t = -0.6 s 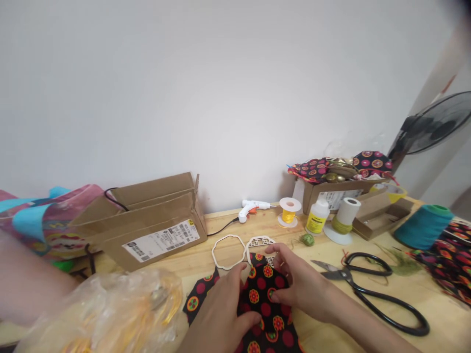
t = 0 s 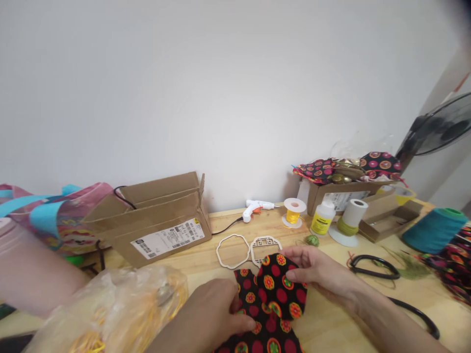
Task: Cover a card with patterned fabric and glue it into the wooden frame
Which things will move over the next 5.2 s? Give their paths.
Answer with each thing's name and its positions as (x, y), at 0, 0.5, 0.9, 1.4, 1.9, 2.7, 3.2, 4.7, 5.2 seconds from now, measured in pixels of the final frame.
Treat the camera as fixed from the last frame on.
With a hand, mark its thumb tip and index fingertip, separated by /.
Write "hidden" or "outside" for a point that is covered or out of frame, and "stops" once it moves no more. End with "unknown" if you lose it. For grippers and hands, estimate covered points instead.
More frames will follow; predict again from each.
black floral fabric sheet: (258, 331) (258, 330) (259, 336) (264, 337) (272, 333) (277, 333) (270, 329) (271, 321) (266, 325)
small rounded floral fabric piece: (281, 286) (276, 276) (280, 296) (264, 299) (261, 288) (258, 285) (252, 280) (257, 279) (252, 280)
left hand: (252, 318)/(241, 319) (249, 288)/(249, 295) (255, 305)/(240, 259) (263, 291)/(244, 255) (256, 271)/(238, 247) (257, 270)/(262, 262) (248, 265)/(255, 258) (265, 309)/(260, 257) (256, 275)/(255, 257)
right hand: (287, 281)/(276, 262) (281, 266)/(274, 260) (278, 282)/(274, 278) (264, 297)/(259, 290) (277, 253)/(270, 237) (267, 272)/(264, 257) (268, 285)/(264, 268) (271, 287)/(264, 281) (265, 294)/(258, 275)

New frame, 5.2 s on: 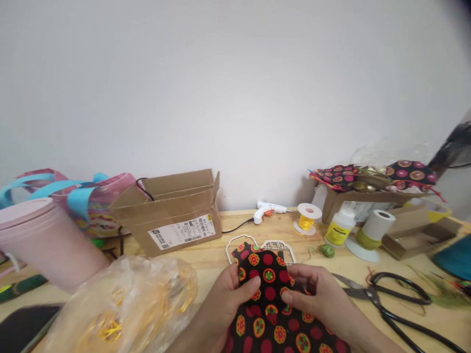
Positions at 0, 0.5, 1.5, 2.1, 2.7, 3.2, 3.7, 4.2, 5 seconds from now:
black floral fabric sheet: (278, 331) (273, 320) (290, 330) (289, 327) (290, 320) (294, 310) (283, 311) (292, 311) (286, 323)
small rounded floral fabric piece: (263, 282) (265, 282) (273, 287) (263, 282) (264, 282) (269, 284) (269, 284) (269, 285) (263, 279)
large black scissors: (390, 302) (390, 302) (390, 302) (390, 302) hidden hidden (318, 296) (328, 297) (366, 285)
left hand: (269, 278)/(267, 260) (263, 272)/(258, 248) (262, 261)/(275, 262) (270, 280)/(263, 263) (269, 278)/(260, 260) (269, 284)/(261, 262) (269, 285)/(264, 267) (271, 286)/(265, 264) (266, 277)/(260, 259)
right hand: (277, 299)/(270, 278) (281, 312)/(273, 279) (284, 275)/(288, 279) (319, 288)/(315, 286) unknown

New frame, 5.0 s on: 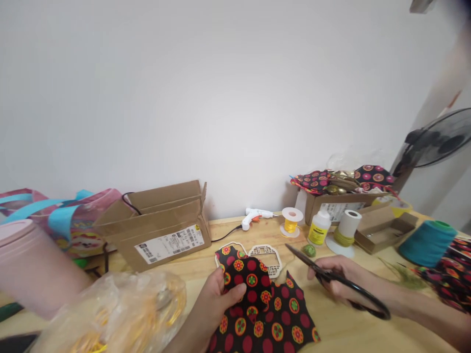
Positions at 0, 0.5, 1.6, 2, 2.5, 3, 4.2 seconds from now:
black floral fabric sheet: (269, 322) (266, 323) (274, 328) (277, 327) (281, 328) (283, 325) (289, 334)
small rounded floral fabric piece: (248, 283) (250, 288) (260, 302) (261, 306) (263, 311) (266, 316) (268, 329)
large black scissors: (335, 278) (321, 269) (299, 281) (298, 278) (302, 278) (301, 282) (299, 289)
left hand: (250, 280)/(246, 265) (252, 286)/(248, 268) (261, 304)/(264, 281) (262, 308)/(266, 283) (264, 314)/(268, 285) (266, 323)/(272, 276) (265, 342)/(274, 290)
right hand: (329, 284)/(311, 282) (299, 279)/(296, 262) (288, 307)/(294, 289) (288, 299)/(299, 287) (305, 317)/(288, 278) (299, 315)/(287, 285) (302, 323)/(284, 287)

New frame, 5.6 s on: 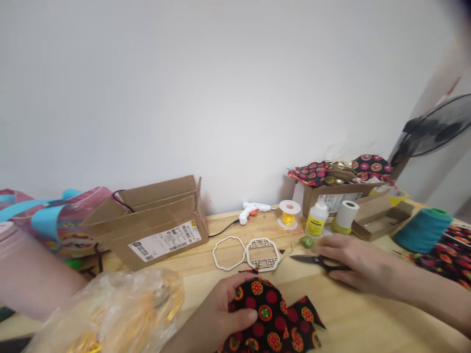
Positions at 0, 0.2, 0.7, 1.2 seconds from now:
black floral fabric sheet: (283, 331) (279, 331) (277, 322) (299, 332)
small rounded floral fabric piece: (260, 310) (259, 300) (254, 282) (266, 304)
left hand: (258, 313)/(257, 277) (258, 300)/(257, 270) (257, 284)/(257, 259) (286, 338)/(307, 311)
right hand: (325, 278)/(304, 251) (302, 341)/(270, 272) (270, 288)/(294, 293) (281, 324)/(288, 321)

